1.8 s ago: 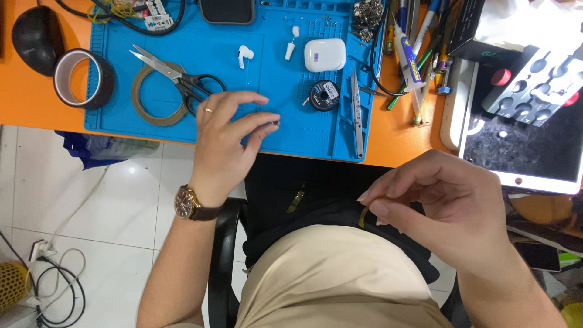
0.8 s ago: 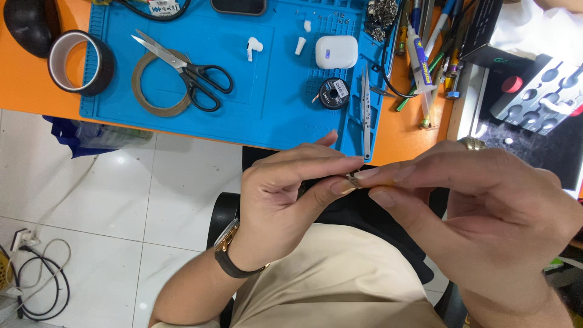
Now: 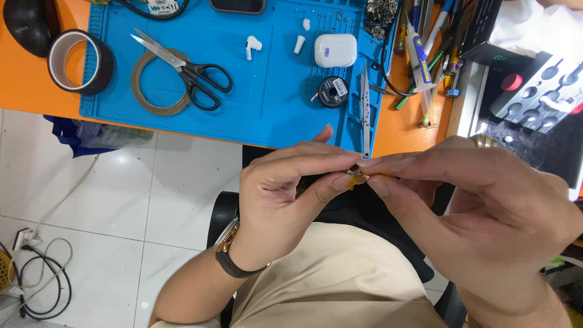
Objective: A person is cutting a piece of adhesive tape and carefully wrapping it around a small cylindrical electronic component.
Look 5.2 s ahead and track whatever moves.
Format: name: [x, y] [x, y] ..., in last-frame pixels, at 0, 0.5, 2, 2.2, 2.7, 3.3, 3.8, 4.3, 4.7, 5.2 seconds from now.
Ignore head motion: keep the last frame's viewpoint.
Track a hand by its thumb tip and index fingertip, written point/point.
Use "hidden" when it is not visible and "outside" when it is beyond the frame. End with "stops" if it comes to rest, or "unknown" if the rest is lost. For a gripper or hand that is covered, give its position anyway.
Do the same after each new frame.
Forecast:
black-handled scissors: [182, 67] [182, 67] [182, 67] [182, 67] [182, 67] [182, 67] [173, 67] [188, 52] [312, 100] [366, 126]
strip of amber adhesive tape: [362, 179] [360, 177] [335, 177] [325, 184] [321, 171] [211, 132] [123, 139] [123, 146] [268, 173] [318, 175]
small cylindrical button cell: [353, 169] [353, 169] hidden [248, 104] stops
left hand: [349, 178]/[352, 160] [348, 177]/[350, 160] [251, 118]/[253, 101] [300, 176]/[306, 170] [309, 177]/[310, 177] [219, 150]/[213, 140] [142, 153]/[128, 146] [144, 161]/[119, 155] [270, 184]/[253, 175] [320, 193]/[309, 176]
right hand: [375, 168]/[398, 160] [372, 170]/[391, 159] [366, 173]/[361, 175] [341, 174]/[341, 182] [333, 167]/[326, 155] [397, 122]/[397, 115] [200, 99]/[198, 74] [200, 92]/[195, 60] [280, 158]/[304, 113] [326, 168]/[362, 118]

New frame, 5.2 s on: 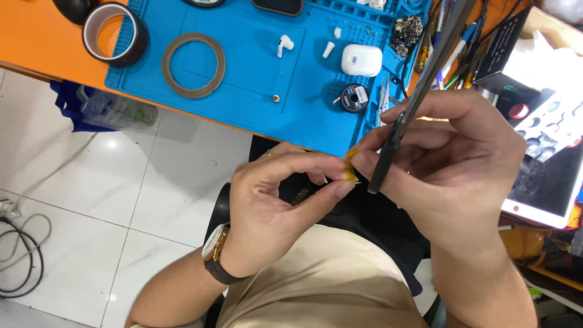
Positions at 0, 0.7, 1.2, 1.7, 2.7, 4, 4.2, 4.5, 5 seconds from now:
black-handled scissors: [401, 128] [425, 98] [411, 160] [448, 196] [439, 205] [419, 184] [396, 183] [381, 206] [389, 203]
strip of amber adhesive tape: [350, 167] [348, 159] [330, 145] [359, 168] [365, 172] [353, 159] [346, 157] [364, 146] [376, 149]
left hand: [349, 184]/[343, 166] [343, 178]/[342, 161] [333, 172]/[308, 133] [363, 194]/[346, 162] [360, 182]/[341, 138] [350, 159]/[311, 86] [341, 153]/[290, 70] [347, 168]/[291, 66] [324, 177]/[307, 74]
right hand: [358, 161]/[400, 119] [384, 129]/[418, 105] [381, 208]/[372, 171] [372, 195]/[395, 181] [368, 192]/[386, 185] [360, 198]/[374, 175] [351, 209]/[356, 184] [367, 248]/[342, 209] [373, 247]/[350, 202]

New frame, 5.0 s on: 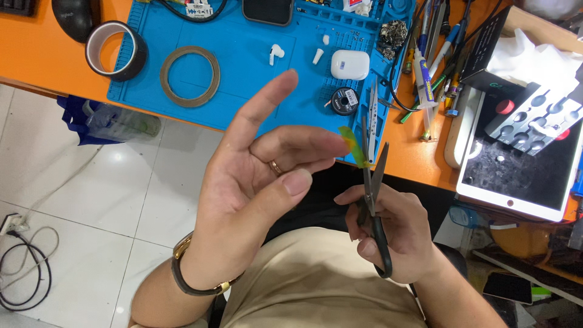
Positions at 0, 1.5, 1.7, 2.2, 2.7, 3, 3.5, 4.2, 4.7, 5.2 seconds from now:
black-handled scissors: [370, 198] [362, 196] [362, 196] [361, 197] [360, 197] [359, 196] [360, 200] [358, 204] stops
strip of amber adhesive tape: [353, 147] [348, 145] [348, 146] [348, 145] [348, 147] [345, 147] [346, 142] [338, 148] [338, 147] [345, 159]
left hand: [304, 175]/[289, 80] [291, 179]/[296, 84] [290, 178]/[296, 83] [290, 179]/[296, 84] [287, 182]/[294, 83] [285, 181]/[292, 84] [306, 169]/[296, 98] [335, 161]/[333, 156] [328, 156]/[334, 158] [335, 166]/[337, 168]
right hand: [361, 243]/[341, 202] [352, 246]/[335, 209] [349, 244]/[335, 210] [346, 241]/[336, 211] [346, 242]/[338, 212] [344, 240]/[338, 211] [346, 248]/[337, 215] [347, 252]/[333, 215] [353, 257]/[332, 218] [354, 254]/[335, 218]

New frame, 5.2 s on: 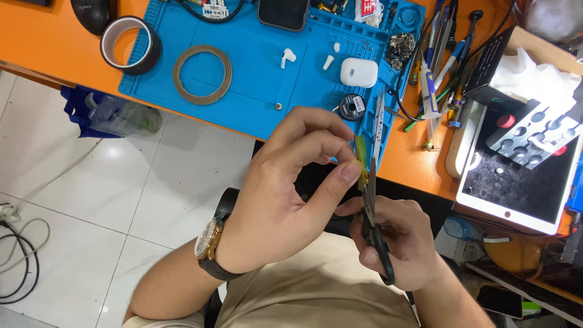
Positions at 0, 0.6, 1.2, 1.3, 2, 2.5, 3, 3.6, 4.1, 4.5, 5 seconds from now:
black-handled scissors: [369, 207] [370, 205] [368, 206] [368, 206] [365, 202] [335, 174] [230, 70] [210, 66] [226, 66] stops
strip of amber adhesive tape: [362, 158] [365, 160] [364, 160] [363, 160] [361, 166] [305, 165] [172, 119] [152, 77] [135, 66] [203, 72] [339, 159]
left hand: [352, 163]/[351, 166] [356, 178]/[354, 178] [353, 177]/[352, 178] [353, 177]/[351, 178] [354, 177]/[355, 181] [298, 169]/[306, 175] [146, 125]/[180, 126] [144, 106]/[163, 85] [154, 95]/[149, 75] [207, 103]/[208, 81] [313, 170]/[337, 156]
right hand: [362, 252]/[342, 218] [360, 249]/[354, 227] [356, 245]/[350, 227] [355, 245]/[350, 227] [350, 241]/[344, 221] [322, 210]/[317, 189] [244, 87]/[251, 63] [236, 79]/[222, 41] unknown

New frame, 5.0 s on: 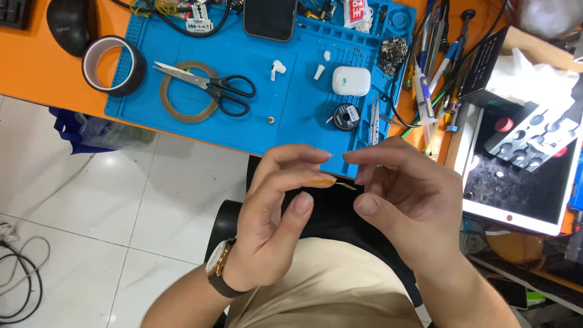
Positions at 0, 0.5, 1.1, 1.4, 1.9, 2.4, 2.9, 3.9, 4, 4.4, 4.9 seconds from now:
strip of amber adhesive tape: [330, 183] [383, 220] [374, 202] [357, 216] [388, 248] [376, 279] [373, 264] [369, 270] stops
small cylindrical button cell: [271, 119] [271, 119] [303, 159] [327, 189] [362, 235] [372, 246] [376, 253] [375, 256] [376, 256] [375, 257] [371, 261]
left hand: [304, 197]/[328, 180] [285, 165]/[289, 148] [274, 124]/[275, 120] [333, 189]/[324, 186] [362, 239]/[357, 234] [369, 247]/[368, 244] [371, 256]/[373, 252] [371, 259]/[374, 258] [372, 260]/[375, 259] [368, 262]/[377, 258] [372, 268]/[366, 265]
right hand: [356, 196]/[352, 162] [401, 212]/[396, 210] [387, 217]/[393, 215] [372, 231]/[389, 230] [399, 258]/[422, 254] [389, 281]/[415, 276] [384, 267]/[408, 267] [379, 266]/[408, 270] [379, 267]/[407, 270] [372, 264]/[401, 268] [394, 258]/[386, 268]

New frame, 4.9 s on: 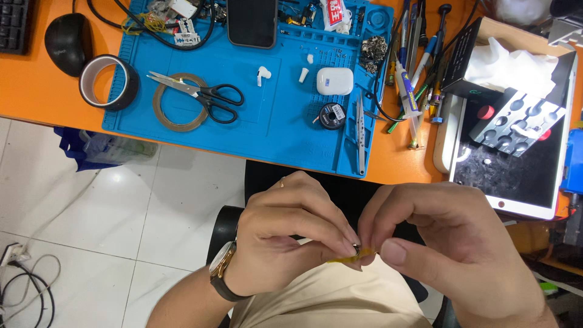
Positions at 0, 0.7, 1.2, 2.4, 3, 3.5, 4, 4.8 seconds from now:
strip of amber adhesive tape: [353, 257] [343, 269] [349, 273] [362, 287] [355, 275] [355, 277] stops
small cylindrical button cell: [356, 249] [346, 262] [342, 264] [353, 264] [359, 268] [359, 270] [363, 273] [367, 273]
left hand: [354, 254]/[349, 251] [351, 275]/[335, 260] [348, 285]/[328, 259] [353, 269]/[347, 256] [354, 266]/[352, 260] [354, 267]/[353, 262] [354, 271]/[357, 268] [353, 269]/[359, 268]
right hand: [373, 242]/[369, 254] [360, 267]/[369, 264] [367, 280]/[377, 275] [366, 303]/[396, 296] [361, 285]/[388, 281] [360, 286]/[388, 283] [359, 285]/[387, 286] [354, 278]/[380, 276]

